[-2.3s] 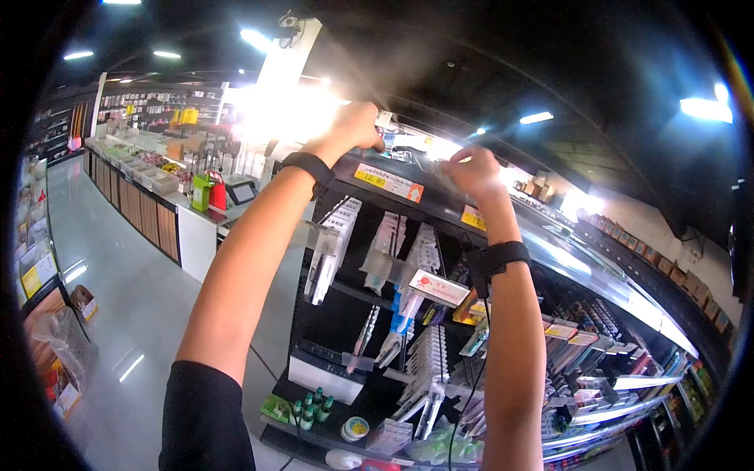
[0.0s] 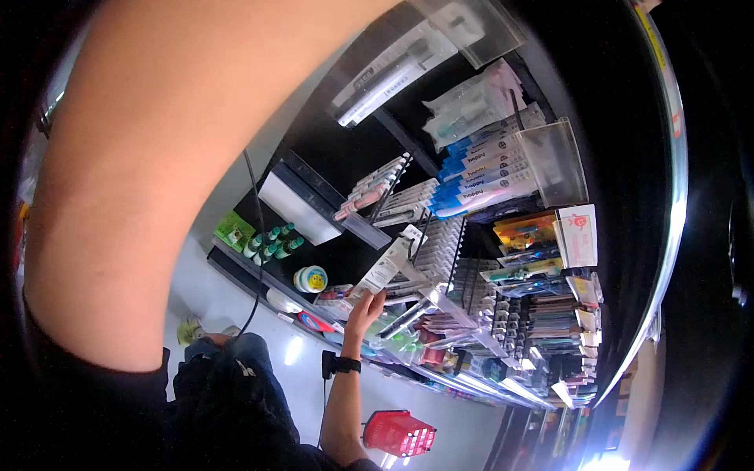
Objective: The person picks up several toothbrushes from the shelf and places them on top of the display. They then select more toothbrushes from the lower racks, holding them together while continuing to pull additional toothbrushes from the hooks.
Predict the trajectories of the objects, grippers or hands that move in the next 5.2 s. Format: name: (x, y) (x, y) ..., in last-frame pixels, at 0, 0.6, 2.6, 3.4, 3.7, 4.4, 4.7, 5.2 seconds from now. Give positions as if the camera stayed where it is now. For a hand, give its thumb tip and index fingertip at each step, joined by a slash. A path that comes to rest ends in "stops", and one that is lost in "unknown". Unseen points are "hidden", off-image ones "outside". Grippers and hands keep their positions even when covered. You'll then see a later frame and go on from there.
white toothbrush pack: (386, 266) (383, 269) (382, 272) (389, 238) hidden hidden hidden hidden
bunch of toothbrush packs: hidden hidden hidden hidden (640, 33) (634, 37) (649, 60) (650, 45)
left hand: (614, 3)/outside (620, 6)/outside (630, 27)/(611, 7) (628, 17)/outside (621, 16)/outside (619, 28)/outside (632, 41)/(639, 14) (644, 28)/(643, 7)
right hand: (374, 286)/(372, 282) (384, 289)/(375, 277) (384, 285)/(374, 289) (384, 244)/(378, 249) (323, 304)/(331, 295) (315, 345)/(315, 337) (320, 348)/(313, 342) (319, 356)/(309, 354)

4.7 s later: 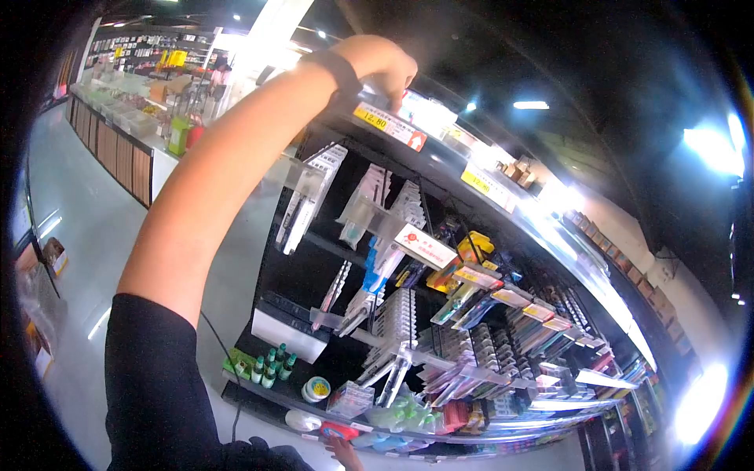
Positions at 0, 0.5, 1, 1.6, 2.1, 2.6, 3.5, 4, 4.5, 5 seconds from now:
bunch of toothbrush packs: (418, 110) (419, 96) (416, 104) (424, 64) outside (314, 267) (368, 463) outside (212, 444) (192, 370)
green toothbrush pack: hidden hidden hidden hidden hidden hidden (464, 412) (376, 424) (317, 398) (319, 330)
left hand: (393, 115)/(404, 81) (402, 94)/(407, 71) (401, 114)/(405, 89) (417, 74)/(408, 56) (406, 6)/(396, 14) (263, 291)/(320, 311) outside outside outside/(213, 457) (193, 400)/(189, 379)
right hand: (338, 437)/(333, 437) (342, 447)/(334, 450) (343, 448)/(334, 451) (352, 455)/(344, 457) (373, 438)/(369, 437) (403, 390)/(401, 372) (479, 397)/(463, 393) (393, 408)/(370, 405) (323, 375)/(317, 379) (319, 333)/(321, 328)

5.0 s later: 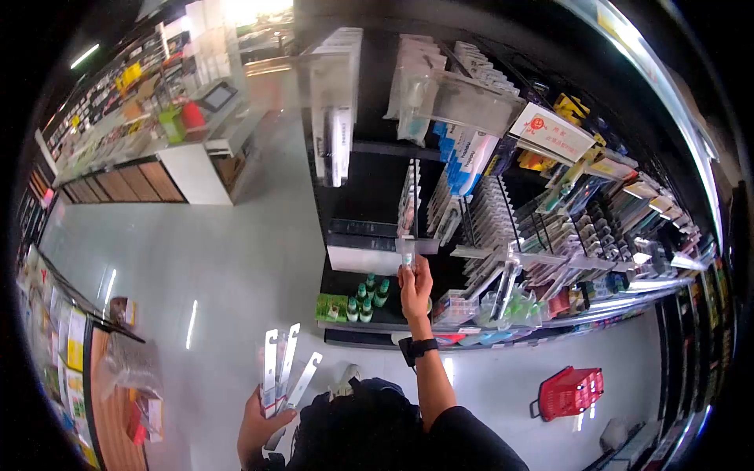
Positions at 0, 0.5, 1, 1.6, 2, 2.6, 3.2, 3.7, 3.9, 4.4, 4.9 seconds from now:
bunch of toothbrush packs: (284, 374) (306, 336) (308, 326) (313, 325) (314, 319) (313, 319) (313, 319) (306, 305) (284, 291) (331, 285) (363, 273)
green toothbrush pack: (408, 259) (411, 259) (405, 270) (409, 268) (405, 275) (401, 277) (403, 272) (406, 252) (404, 233) (401, 225) (401, 225)
left hand: (298, 410)/(285, 384) (301, 367)/(297, 346) (304, 356)/(301, 333) (310, 354)/(305, 336) (310, 347)/(307, 332) (310, 346)/(304, 331) (311, 349)/(304, 329) (308, 341)/(300, 321) (295, 324)/(296, 312) (341, 312)/(328, 300) (359, 310)/(346, 290)
right hand: (409, 263)/(409, 256) (415, 267)/(415, 264) (418, 265)/(414, 262) (422, 263)/(412, 257) (425, 269)/(409, 270) (421, 268)/(415, 276) (419, 263)/(413, 264) (414, 242)/(411, 243) (408, 230)/(415, 224) (346, 294)/(346, 279) (373, 283)/(372, 273)

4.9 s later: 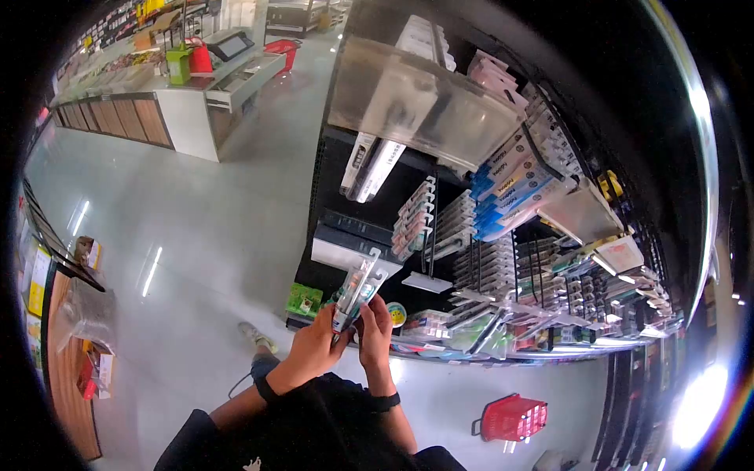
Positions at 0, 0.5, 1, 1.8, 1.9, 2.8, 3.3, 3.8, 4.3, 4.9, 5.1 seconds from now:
bunch of toothbrush packs: (359, 291) (377, 288) (364, 294) (360, 315) (357, 318) (366, 316) (374, 313) (378, 307) (384, 309) (402, 313) (400, 306)
left hand: (349, 331)/(340, 307) (360, 331)/(351, 296) (364, 336)/(354, 307) (351, 345)/(349, 314) (338, 337)/(337, 318) (354, 347)/(348, 325) (366, 355)/(363, 316) (364, 356)/(353, 306) (374, 345)/(369, 319) (379, 328)/(377, 297) (378, 319)/(376, 288)
right hand: (367, 303)/(367, 290) (368, 296)/(375, 287) (363, 305)/(370, 288) (358, 308)/(365, 299) (366, 307)/(365, 306) (366, 314)/(368, 297) (413, 308)/(389, 289) (360, 313)/(374, 293) (371, 319)/(385, 291) (390, 318)/(403, 299) (388, 312)/(415, 281)

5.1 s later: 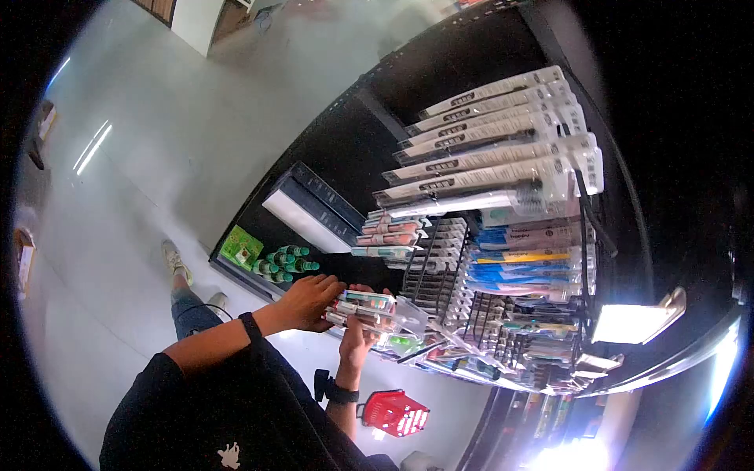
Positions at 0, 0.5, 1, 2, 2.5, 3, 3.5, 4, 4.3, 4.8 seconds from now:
bunch of toothbrush packs: (364, 311) (365, 300) (375, 289) (378, 293) (378, 299) (374, 309) (381, 298) (390, 290) (394, 291) (393, 277)
left hand: (335, 316)/(344, 284) (339, 306)/(348, 279) (341, 292)/(357, 263) (349, 310)/(366, 285) (347, 316)/(364, 280) (349, 320)/(355, 278) (346, 320)/(357, 290) (360, 309)/(368, 279) (365, 305)/(369, 273) (367, 295)/(371, 264)
right hand: (350, 315)/(386, 291) (357, 301)/(390, 281) (356, 283)/(384, 271) (356, 289)/(374, 276) (361, 294)/(366, 286) (366, 300)/(371, 291) (364, 297)/(359, 301) (371, 283)/(374, 286) (371, 279)/(371, 278) (368, 268)/(368, 263)

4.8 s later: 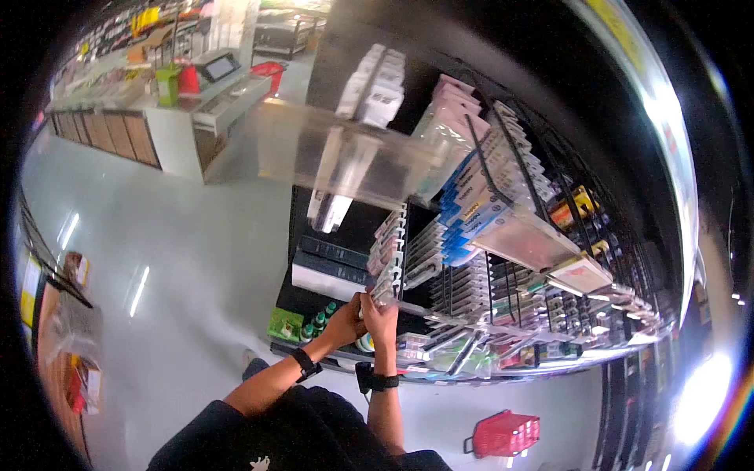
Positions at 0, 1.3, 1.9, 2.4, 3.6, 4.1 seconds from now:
slim toothbrush pack: hidden (389, 335) (379, 341) (385, 321) (391, 320) (384, 320)
left hand: (377, 317)/(372, 290) (224, 422)/(224, 424) outside (272, 439)/(268, 436) (270, 420)/(267, 421) (261, 406)/(259, 408)
right hand: (369, 293)/(370, 290) (381, 323)/(394, 324) (386, 316)/(383, 318) (388, 311)/(385, 312) (397, 315)/(389, 321) (381, 318)/(379, 313)

